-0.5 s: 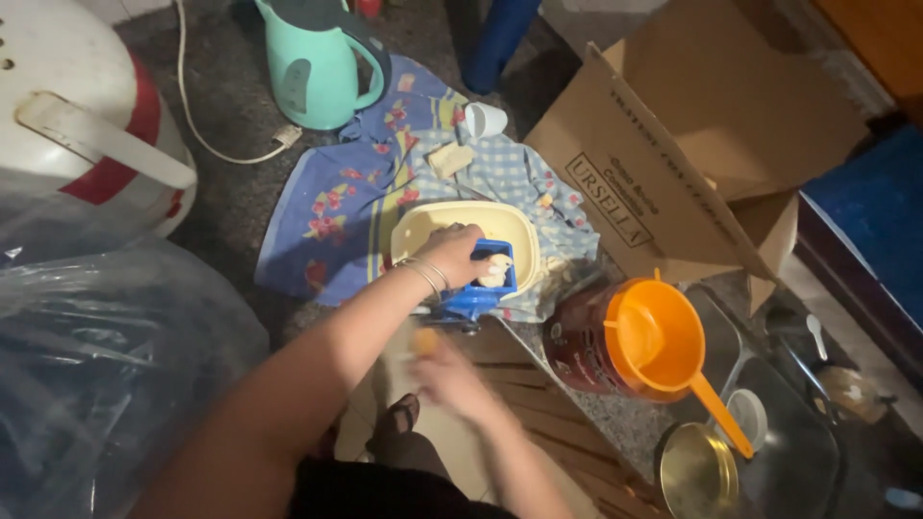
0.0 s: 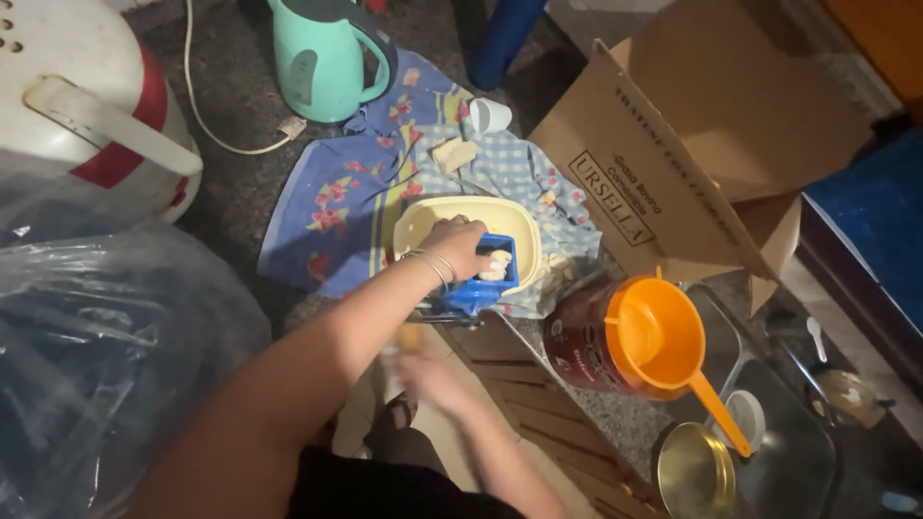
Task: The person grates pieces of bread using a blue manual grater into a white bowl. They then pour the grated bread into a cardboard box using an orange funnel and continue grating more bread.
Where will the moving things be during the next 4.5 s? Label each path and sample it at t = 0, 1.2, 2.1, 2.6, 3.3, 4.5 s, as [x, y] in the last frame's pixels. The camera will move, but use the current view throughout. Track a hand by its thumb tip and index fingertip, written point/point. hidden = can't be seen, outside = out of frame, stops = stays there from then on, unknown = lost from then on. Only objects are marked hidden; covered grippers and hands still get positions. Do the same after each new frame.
grater crank with wooden handle: [410, 337] [459, 337] [473, 349] [486, 350] [406, 346] [437, 337]
small white bread chunk: [495, 265] [495, 270] [491, 272] [491, 271] [487, 271] [467, 269]
left hand: [494, 265]/[482, 240] [492, 266]/[485, 239] [483, 269]/[490, 243] [481, 264]/[493, 243] [481, 249]/[489, 239] [446, 174]/[435, 145]
right hand: [402, 356]/[405, 343] [440, 361]/[440, 346] [470, 374]/[477, 359] [479, 361]/[479, 355] [401, 366]/[401, 349] [426, 351]/[425, 351]

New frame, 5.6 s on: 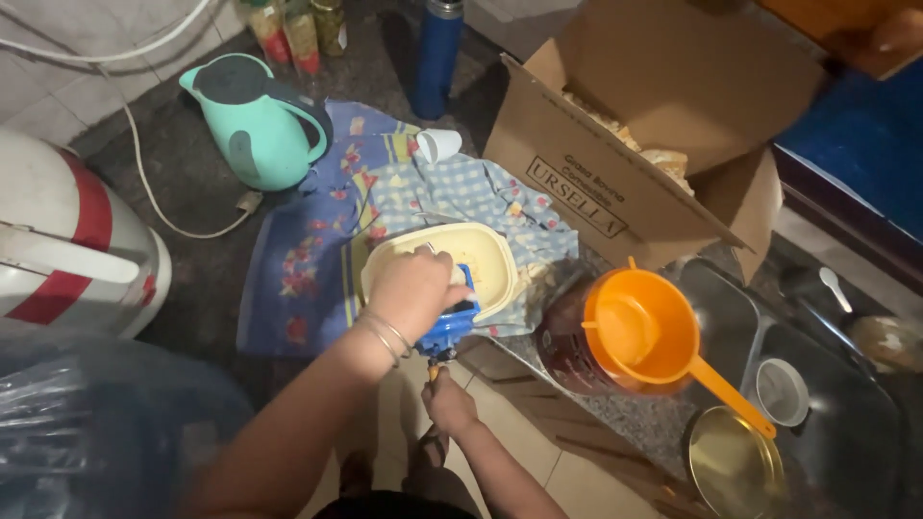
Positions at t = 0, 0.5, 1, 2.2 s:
rectangular piece of bread: [456, 275] [452, 285] [449, 293] [440, 292]
left hand: [468, 288]/[436, 273] [475, 270]/[443, 263] [456, 297]/[434, 255] [442, 302]/[433, 266]

